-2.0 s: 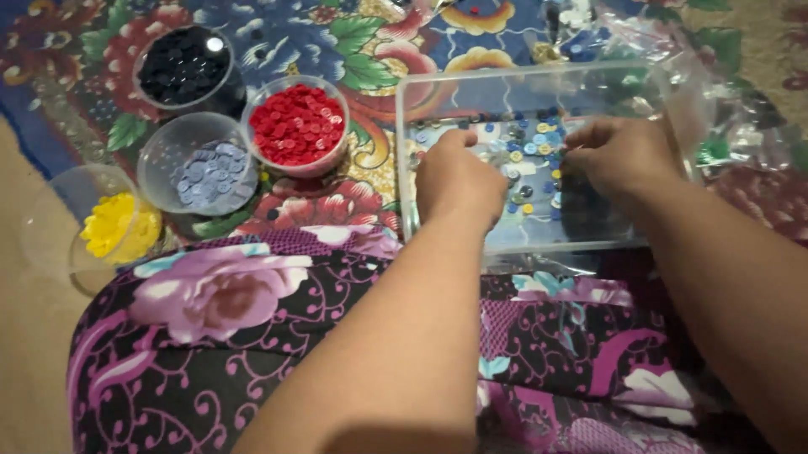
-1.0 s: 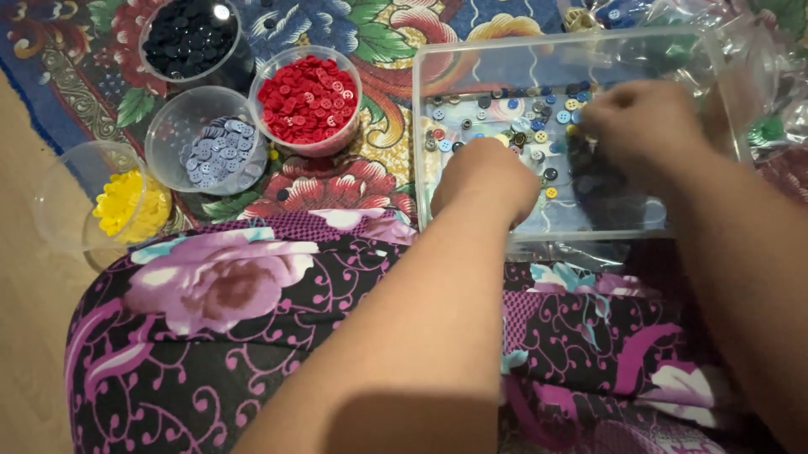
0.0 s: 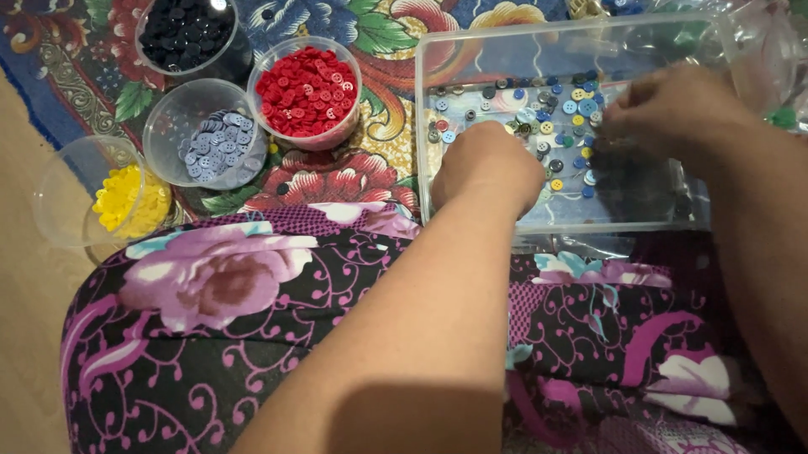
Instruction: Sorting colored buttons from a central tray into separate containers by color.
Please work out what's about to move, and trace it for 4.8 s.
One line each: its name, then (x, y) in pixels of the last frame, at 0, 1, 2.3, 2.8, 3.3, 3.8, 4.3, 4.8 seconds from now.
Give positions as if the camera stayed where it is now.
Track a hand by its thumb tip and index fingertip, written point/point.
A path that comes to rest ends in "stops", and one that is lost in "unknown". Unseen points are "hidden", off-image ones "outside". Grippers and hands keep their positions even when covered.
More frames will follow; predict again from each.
small clear zip bag: hidden (509, 127) (513, 113) (508, 108) (512, 101) (519, 101) (525, 110) (538, 120)
left hand: (518, 161)/(506, 163) (512, 154)/(488, 148) (505, 134)/(499, 97) (498, 126)/(498, 95) (493, 118)/(484, 89) (491, 126)/(478, 95) (493, 135)/(500, 132) (519, 135)/(509, 142)
right hand: (607, 135)/(619, 122) (601, 121)/(591, 106) (540, 144)/(519, 135) (537, 152)/(532, 151) (557, 112)/(551, 109) (564, 110)/(557, 94) (570, 99)/(569, 91) (558, 122)/(559, 114)

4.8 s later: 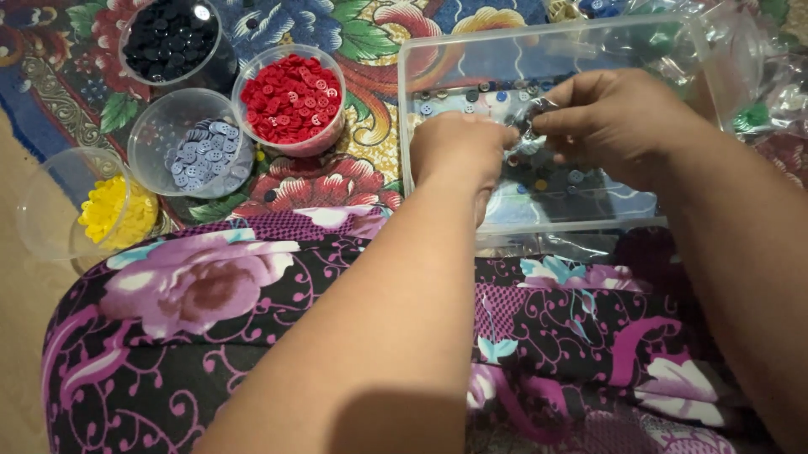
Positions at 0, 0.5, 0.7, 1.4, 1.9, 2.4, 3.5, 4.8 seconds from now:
clear plastic tray of mixed buttons: (559, 131) (559, 131) (559, 131) (559, 131) (559, 131) (546, 151) (465, 135) (482, 49)
clear cup of red buttons: (290, 101) (290, 101) (290, 101) (290, 101) (290, 101) (290, 101) (290, 101) (287, 130)
small clear zip bag: (524, 124) (507, 139) (517, 145) (488, 130) (478, 123) (462, 126) hidden (331, 138)
left hand: (506, 138)/(496, 145) (464, 146)/(478, 143) (505, 166)/(474, 135) (494, 147)/(482, 164) (471, 148)/(466, 152) (463, 143)/(456, 153) (485, 123)/(473, 127) (337, 145)/(343, 154)
right hand: (544, 125)/(544, 117) (528, 110)/(546, 124) (517, 113)/(546, 132) (711, 93)/(804, 54) (758, 88)/(788, 93) (666, 139)/(683, 177) (592, 141)/(590, 151) (355, 173)/(344, 142)

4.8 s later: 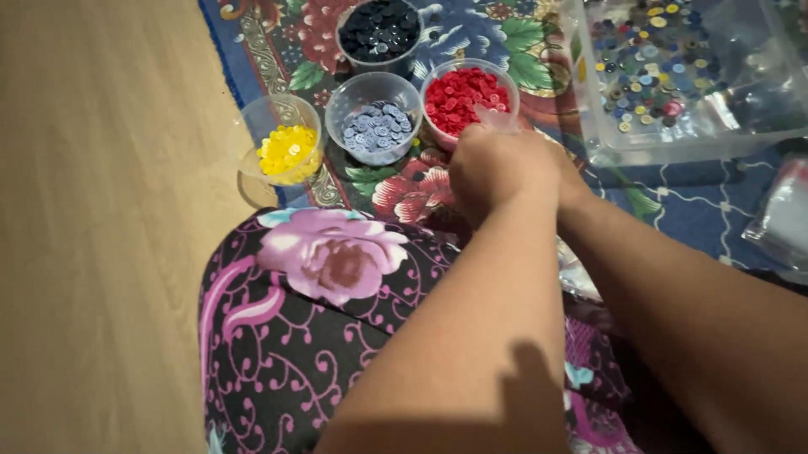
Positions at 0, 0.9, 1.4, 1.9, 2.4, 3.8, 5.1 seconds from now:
clear cup of red buttons: (467, 102) (632, 207) (689, 227) stops
small clear zip bag: (497, 121) (559, 148) (635, 182) (657, 194) (649, 181) (645, 170) (618, 150)
left hand: (505, 130)/(501, 141) (565, 139)/(549, 173) (645, 180)/(634, 190) (661, 230)/(662, 166) (622, 194)/(635, 178) (621, 175)/(605, 192) (604, 179)/(612, 140)
right hand: (498, 163)/(493, 128) (656, 254)/(634, 242) (656, 195)/(654, 204) (656, 173)/(651, 195) (650, 192)/(653, 188) (637, 204)/(612, 191) (634, 229)/(625, 235)

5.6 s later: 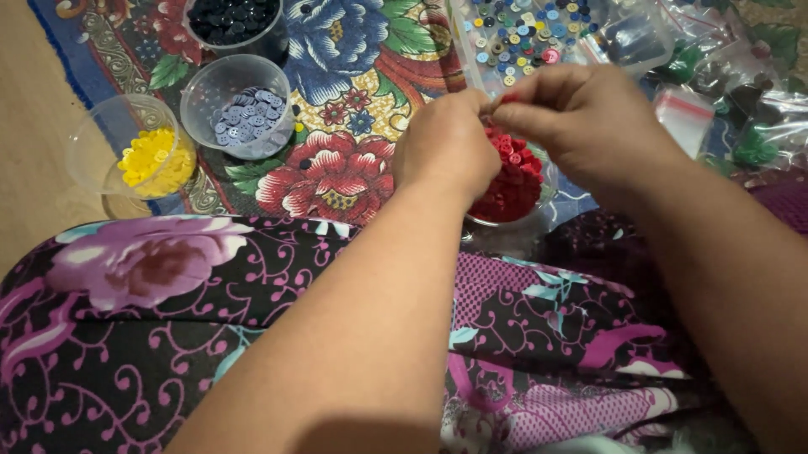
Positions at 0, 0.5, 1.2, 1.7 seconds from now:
small clear zip bag: (489, 113) (505, 125) (516, 141) (519, 168)
left hand: (472, 148)/(495, 134) (490, 162)/(501, 145) (511, 164)/(514, 165) (510, 188)/(510, 184)
right hand: (508, 121)/(501, 118) (509, 148)/(497, 150) (527, 160)/(525, 152) (540, 191)/(536, 188)

